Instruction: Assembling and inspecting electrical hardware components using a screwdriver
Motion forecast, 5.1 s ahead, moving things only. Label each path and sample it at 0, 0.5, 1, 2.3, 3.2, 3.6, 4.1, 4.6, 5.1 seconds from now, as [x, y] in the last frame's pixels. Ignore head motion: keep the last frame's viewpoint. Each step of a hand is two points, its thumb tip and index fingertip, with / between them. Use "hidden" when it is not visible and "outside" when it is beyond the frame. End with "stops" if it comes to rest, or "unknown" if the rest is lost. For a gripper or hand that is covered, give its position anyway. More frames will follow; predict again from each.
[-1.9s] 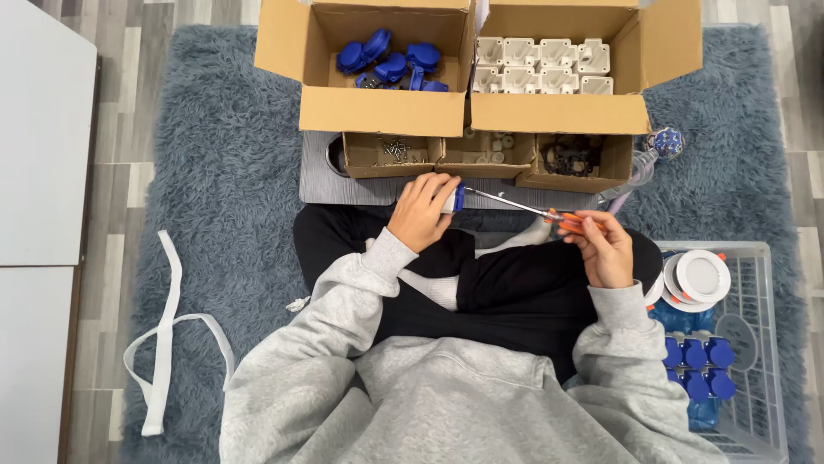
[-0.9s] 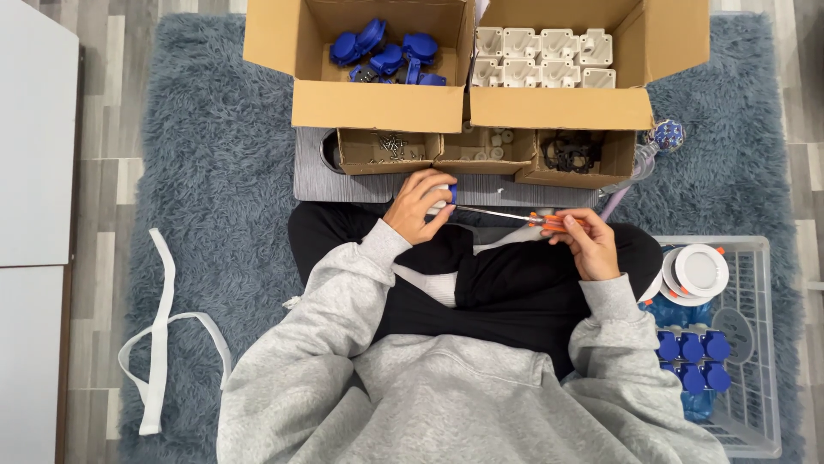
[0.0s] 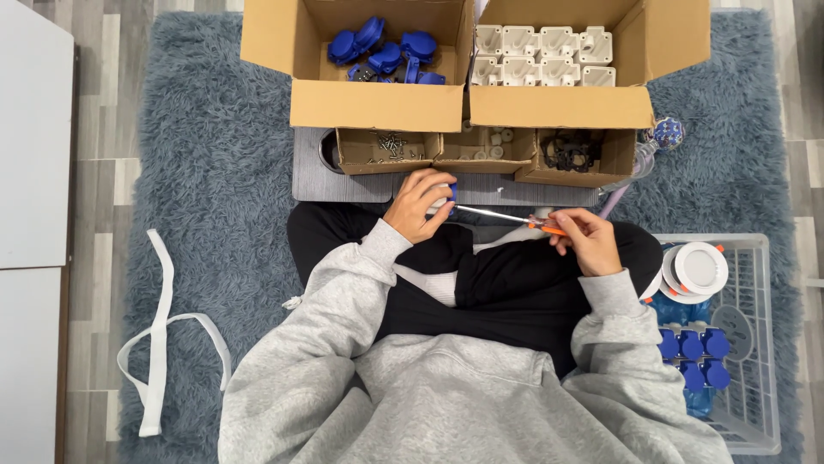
orange-handled screwdriver: [533, 223] [534, 223] [534, 223] [537, 220] [538, 221] [539, 218] [548, 218] [554, 217] [552, 210]
left hand: [453, 203]/[453, 196] [453, 202]/[454, 196] [453, 202]/[454, 197] [453, 202]/[453, 197] [452, 209]/[453, 198] [450, 210]/[451, 199] [456, 205]/[455, 194] [428, 171]/[433, 172] [456, 215]/[451, 178]
right hand: [561, 215]/[554, 213] [566, 209]/[554, 218] [567, 208]/[550, 216] [562, 217]/[561, 209] [561, 221]/[557, 210] [557, 232]/[565, 202] [576, 222]/[572, 213] [584, 223]/[577, 214] [582, 224]/[579, 207]

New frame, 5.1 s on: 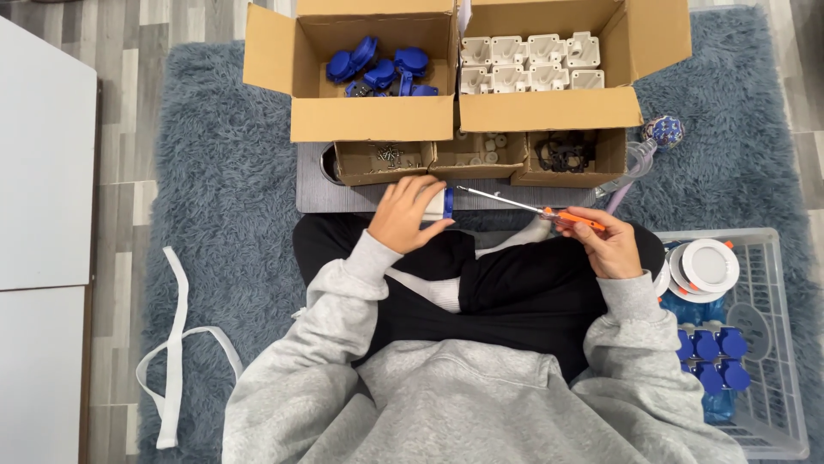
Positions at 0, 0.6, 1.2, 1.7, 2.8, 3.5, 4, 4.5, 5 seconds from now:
orange-handled screwdriver: [546, 211] [536, 216] [537, 226] [533, 221] [530, 219] stops
left hand: [450, 219]/[444, 184] [450, 216]/[448, 191] [453, 217]/[452, 208] [452, 212]/[451, 201] stops
right hand: [576, 224]/[572, 207] [577, 217]/[567, 209] [576, 223]/[567, 216] [561, 225]/[557, 213] [542, 230]/[543, 212] [554, 217]/[549, 208] [557, 211]/[545, 211] stops

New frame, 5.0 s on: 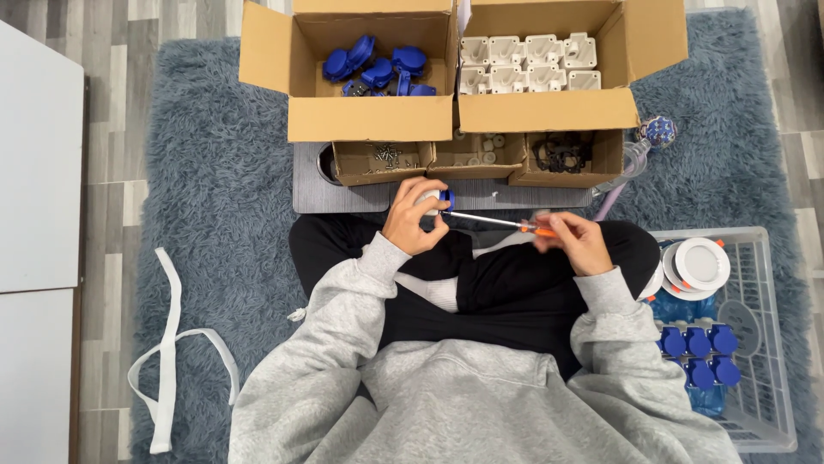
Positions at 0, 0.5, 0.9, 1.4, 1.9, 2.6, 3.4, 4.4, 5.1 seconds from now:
orange-handled screwdriver: [524, 227] [528, 224] [528, 223] [528, 224] [535, 223] [537, 222] [539, 221] [537, 212] [536, 214]
left hand: [440, 216]/[447, 207] [441, 215]/[447, 205] [441, 214]/[448, 206] [443, 214]/[448, 205] [453, 213]/[448, 203] [454, 213]/[451, 204] [448, 207]/[449, 204] [443, 210]/[439, 188] [439, 216]/[445, 188]
right hand: [552, 217]/[540, 216] [547, 230]/[548, 219] [554, 218]/[550, 212] [552, 222]/[546, 215] [560, 222]/[554, 216] [562, 223]/[557, 216] [565, 222]/[559, 216] [563, 226]/[558, 208] [577, 215]/[568, 207]

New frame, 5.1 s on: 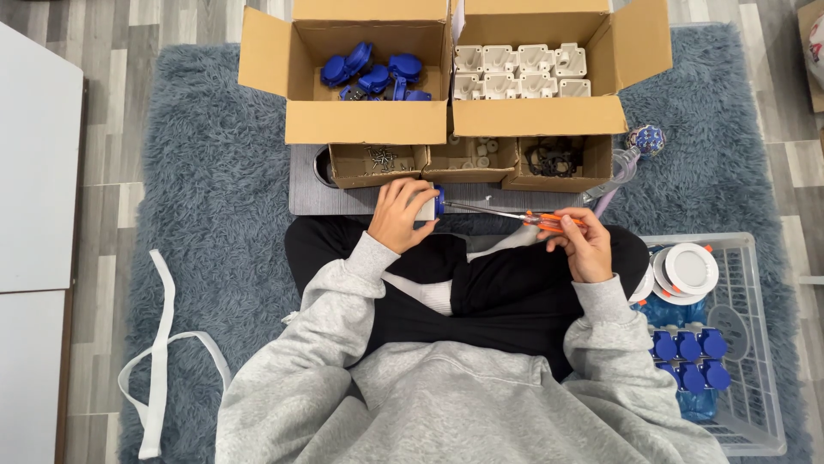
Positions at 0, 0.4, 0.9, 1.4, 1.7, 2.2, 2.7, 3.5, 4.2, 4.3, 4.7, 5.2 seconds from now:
left hand: [434, 219]/[439, 191] [435, 219]/[439, 205] [445, 220]/[441, 204] [443, 217]/[441, 206] stops
right hand: [568, 218]/[559, 211] [564, 218]/[555, 214] [561, 220]/[552, 216] [561, 220]/[553, 215] [562, 221]/[553, 216] [555, 223]/[548, 213] [537, 233]/[540, 220] [552, 217]/[539, 216] [547, 223]/[542, 217] [542, 229]/[542, 216] [547, 223]/[541, 218] [550, 219]/[537, 220]

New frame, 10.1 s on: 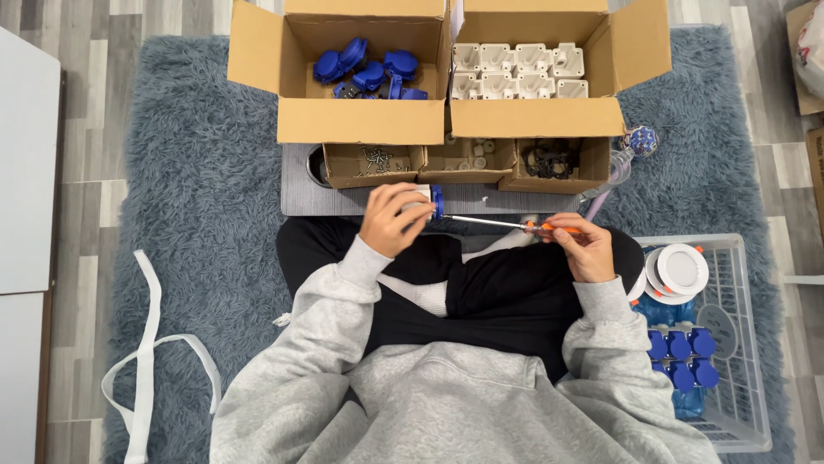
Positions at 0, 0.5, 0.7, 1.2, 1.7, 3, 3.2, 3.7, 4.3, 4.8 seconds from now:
orange-handled screwdriver: [529, 226] [528, 230] [521, 231] [473, 241] [457, 254] stops
blue socket cover: [436, 201] [437, 202] [437, 202] [436, 203] [435, 206] [424, 222] [432, 248] [443, 267] [415, 251] [401, 245]
left hand: [430, 209]/[434, 205] [377, 171]/[372, 173] [419, 202]/[415, 196] [429, 223]/[444, 200] [433, 224]/[441, 209] [442, 235]/[432, 220] [454, 267]/[435, 248] [460, 287]/[441, 269] [435, 262]/[409, 249] [416, 253]/[394, 236]
right hand: [556, 227]/[552, 221] [554, 230]/[551, 224] [546, 235]/[543, 227] [488, 258]/[480, 248] [463, 281]/[456, 268] [474, 257]/[469, 247] [478, 246]/[471, 233] [460, 254]/[447, 249] [538, 190]/[528, 190] [514, 208]/[510, 206]

